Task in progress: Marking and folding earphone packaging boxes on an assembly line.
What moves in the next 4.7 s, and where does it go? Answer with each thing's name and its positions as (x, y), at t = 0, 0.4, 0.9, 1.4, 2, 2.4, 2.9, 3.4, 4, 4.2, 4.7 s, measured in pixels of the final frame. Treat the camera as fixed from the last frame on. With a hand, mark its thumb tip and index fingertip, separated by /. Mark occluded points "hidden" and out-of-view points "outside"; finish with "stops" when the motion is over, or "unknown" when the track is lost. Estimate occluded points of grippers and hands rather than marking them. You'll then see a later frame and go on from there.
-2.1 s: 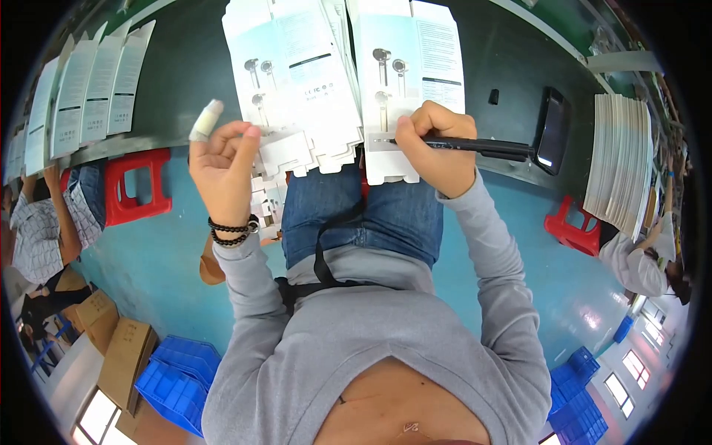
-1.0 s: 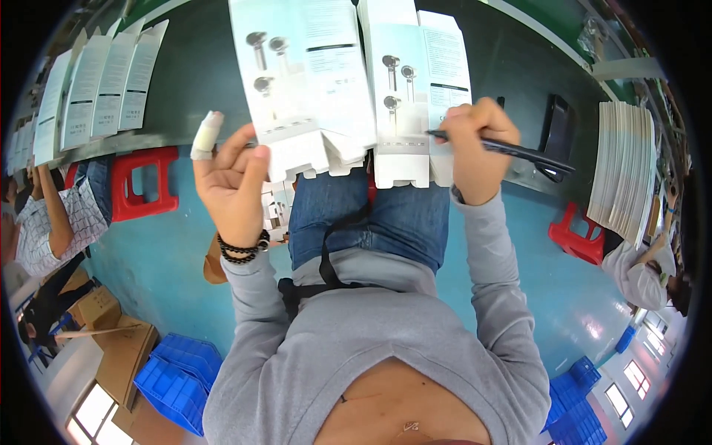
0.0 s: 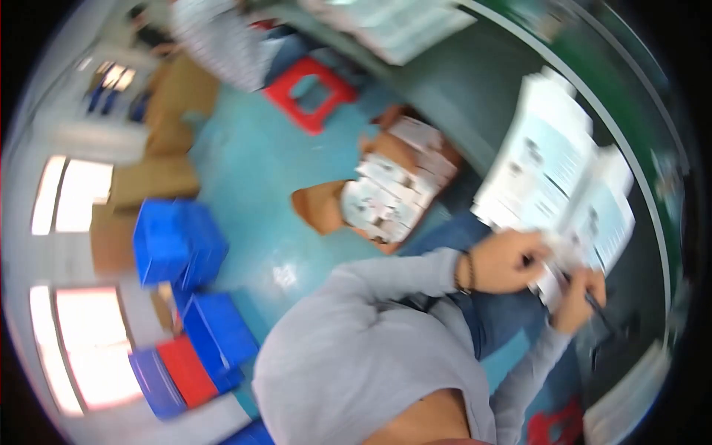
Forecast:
black marker pen: (597, 310) (602, 305) (591, 307) (583, 309) (587, 309) (606, 334) (577, 310) (575, 301) (601, 333) (608, 343) (583, 311)
flat white earphone box: (592, 228) (586, 230) (523, 153) (535, 171) (535, 171) (535, 171) hidden hidden hidden hidden hidden
flat white earphone box: hidden hidden (586, 239) (586, 239) (586, 239) (573, 233) (536, 166) (536, 166) (536, 166) (536, 166) hidden
flat white earphone box: hidden hidden hidden hidden hidden hidden (599, 244) (599, 244) (591, 244) (577, 192) (542, 174)
left hand: (536, 270)/(548, 250) (545, 272)/(556, 221) (475, 183)/(466, 143) (533, 278)/(547, 245) (533, 278)/(549, 250) (527, 255)/(532, 205) (504, 204)/(505, 167) (526, 268)/(539, 244) (543, 276)/(552, 214) (525, 224)/(524, 168) (489, 189)/(485, 145)
right hand: (578, 265)/(575, 280) (603, 270)/(595, 290) (579, 263)/(578, 286) (569, 270)/(570, 291) (569, 271)/(570, 293) (605, 293)/(599, 316) (563, 268)/(563, 289) (561, 264)/(561, 280) (611, 299)/(598, 315) (621, 311)/(607, 319) (572, 272)/(570, 293)

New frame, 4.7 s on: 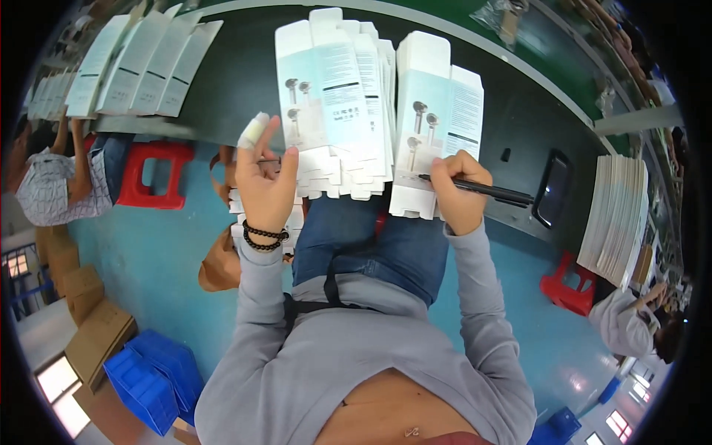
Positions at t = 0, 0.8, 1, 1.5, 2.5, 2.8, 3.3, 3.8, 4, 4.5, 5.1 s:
black marker pen: (478, 188) (472, 187) (511, 195) (529, 194) (482, 211) (478, 214) (496, 208) (511, 204) (523, 208) (481, 205) (503, 196)
flat white earphone box: (438, 128) (438, 128) (438, 128) (433, 145) (334, 112) (334, 112) (334, 112) (334, 112) (334, 112) hidden hidden
flat white earphone box: hidden hidden hidden hidden (450, 139) (450, 139) (447, 141) (446, 136) (393, 113) (353, 106) (353, 106)
left hand: (295, 154)/(267, 120) (391, 194)/(387, 171) (418, 201)/(419, 164) (412, 196)/(389, 136) (295, 158)/(266, 125) (379, 204)/(371, 161) (406, 216)/(397, 168) (399, 210)/(371, 152) (342, 185)/(304, 132) (364, 195)/(357, 153) (397, 216)/(404, 180)
right hand: (438, 163)/(450, 182) (431, 162)/(440, 179) (472, 165)/(476, 183) (506, 155)/(507, 179) (442, 182)/(456, 201) (439, 183)/(453, 201) (454, 180)/(470, 200) (487, 174)/(497, 194) (493, 172)/(502, 194) (438, 177)/(454, 197) (461, 172)/(478, 194)

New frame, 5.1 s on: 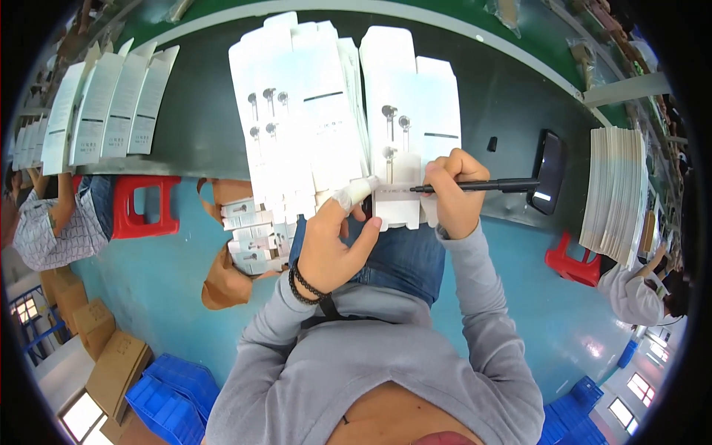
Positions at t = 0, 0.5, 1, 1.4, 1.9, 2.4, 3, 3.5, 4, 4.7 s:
black marker pen: (477, 186) (501, 194) (456, 186) (445, 202) (455, 198) (477, 196) (533, 218) (517, 228) (512, 229) (500, 217)
flat white earphone box: (413, 131) (413, 133) (302, 123) (302, 123) (302, 123) (302, 123) (302, 123) (302, 123) (302, 123) hidden
flat white earphone box: hidden hidden (412, 132) (412, 132) (412, 132) (408, 137) (416, 141) (412, 147) (404, 145) (300, 132)
left hand: (369, 222)/(370, 184) (375, 222)/(343, 160) (272, 180)/(243, 144) (361, 220)/(350, 177) (365, 218)/(349, 172) (383, 187)/(350, 139) (367, 207)/(332, 144) (360, 208)/(318, 147) (349, 207)/(318, 153) (243, 171)/(207, 140)
right hand: (429, 167)/(450, 187) (464, 166)/(482, 187) (410, 171)/(430, 188) (397, 185)/(412, 196) (402, 180)/(417, 194) (435, 177)/(452, 193) (557, 194)/(528, 192) (552, 214)/(513, 189) (543, 214)/(502, 196) (464, 170)/(478, 186)

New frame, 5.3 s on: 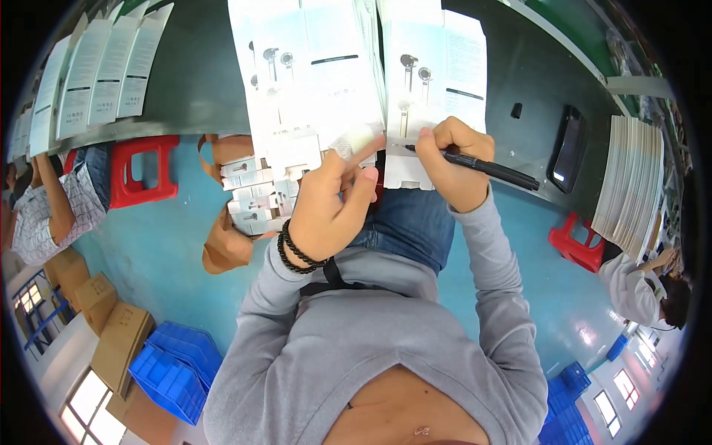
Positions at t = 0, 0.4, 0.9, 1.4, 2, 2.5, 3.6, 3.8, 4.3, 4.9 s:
black marker pen: (475, 164) (508, 163) (509, 167) (478, 162) (514, 162) (482, 161) (544, 168) (526, 176) (478, 159) (520, 157)
flat white earphone box: (435, 89) (443, 90) (320, 67) (300, 82) (300, 82) hidden hidden hidden hidden hidden
flat white earphone box: hidden hidden (437, 90) (437, 90) (437, 95) (325, 75) (325, 75) hidden hidden hidden
flat white earphone box: hidden hidden hidden hidden hidden (437, 90) (454, 96) (352, 65) (321, 62) (321, 62)
left hand: (367, 174)/(366, 131) (399, 194)/(375, 132) (283, 149)/(225, 111) (388, 185)/(382, 137) (403, 176)/(360, 109) (270, 139)/(221, 104) (405, 175)/(322, 107) (307, 150)/(225, 109) (392, 194)/(385, 153) (420, 212)/(402, 146)
right hand: (425, 134)/(445, 153) (472, 130)/(491, 156) (483, 126)/(487, 135) (424, 131)/(444, 150) (487, 125)/(501, 154) (431, 131)/(450, 154) (528, 124)/(524, 142) (490, 129)/(500, 142) (425, 133)/(445, 152) (482, 128)/(501, 152)

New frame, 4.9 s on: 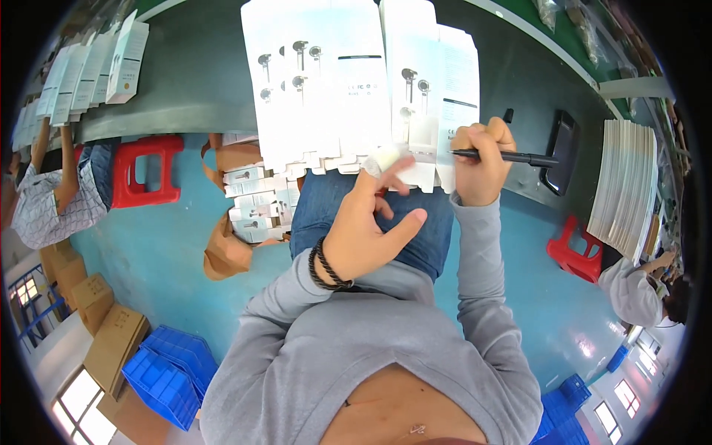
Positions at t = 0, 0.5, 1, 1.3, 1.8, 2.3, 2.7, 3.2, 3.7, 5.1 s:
black marker pen: (506, 156) (504, 159) (524, 160) (540, 129) (485, 147) (467, 151) (463, 154) (496, 150) (564, 168) (506, 153)
flat white earphone box: (434, 98) (437, 97) (445, 103) (427, 64) (253, 104) (240, 97) (253, 105) stops
flat white earphone box: hidden hidden hidden hidden (426, 96) (426, 96) (426, 96) (430, 99) (401, 85) (305, 79)
left hand: (409, 210)/(391, 147) (418, 188)/(414, 151) (386, 162)/(367, 119) (327, 167)/(284, 103) (353, 170)/(346, 133) (333, 135)/(291, 81) (388, 197)/(381, 147) (397, 196)/(386, 138) (336, 151)/(274, 98) (403, 186)/(369, 119)
right hand: (469, 129)/(488, 152) (496, 117)/(504, 121) (482, 115)/(500, 125) (482, 66)/(499, 82) (439, 105)/(434, 116) (413, 135)/(433, 152) (409, 134)/(430, 151) (455, 124)/(471, 145) (539, 120)/(545, 148) (477, 126)/(489, 145)

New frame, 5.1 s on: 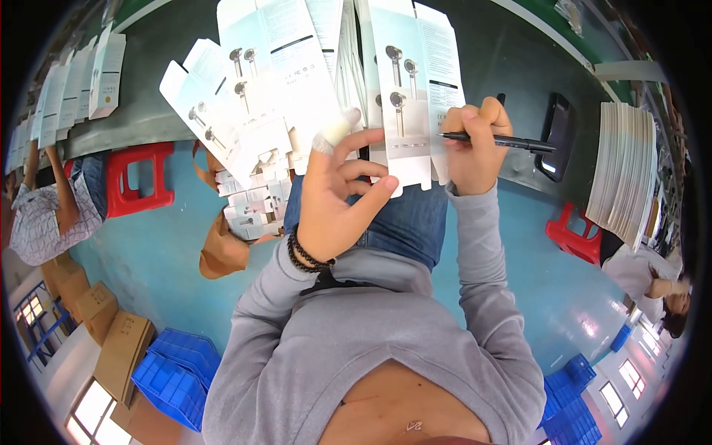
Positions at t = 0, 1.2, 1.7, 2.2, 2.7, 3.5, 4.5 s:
black marker pen: (500, 140) (461, 150) (529, 155) (459, 145) (465, 142) (527, 144) (471, 146)
flat white earphone box: (418, 87) (284, 73) (284, 73) hidden hidden hidden hidden
flat white earphone box: hidden (409, 86) (414, 85) (291, 69) (291, 69) hidden hidden
flat white earphone box: hidden hidden hidden (412, 84) (412, 84) (313, 59) (282, 68)
left hand: (389, 181)/(350, 112) (373, 185)/(359, 134) (378, 174)/(331, 109) (247, 131)/(203, 95) (367, 180)/(353, 129) (266, 154)/(186, 111) (372, 201)/(364, 157)
right hand: (467, 113)/(481, 132) (404, 128)/(424, 145) (500, 116)/(511, 141) (400, 122)/(421, 143) (409, 119)/(429, 139) (501, 106)/(510, 135) (415, 124)/(433, 143)

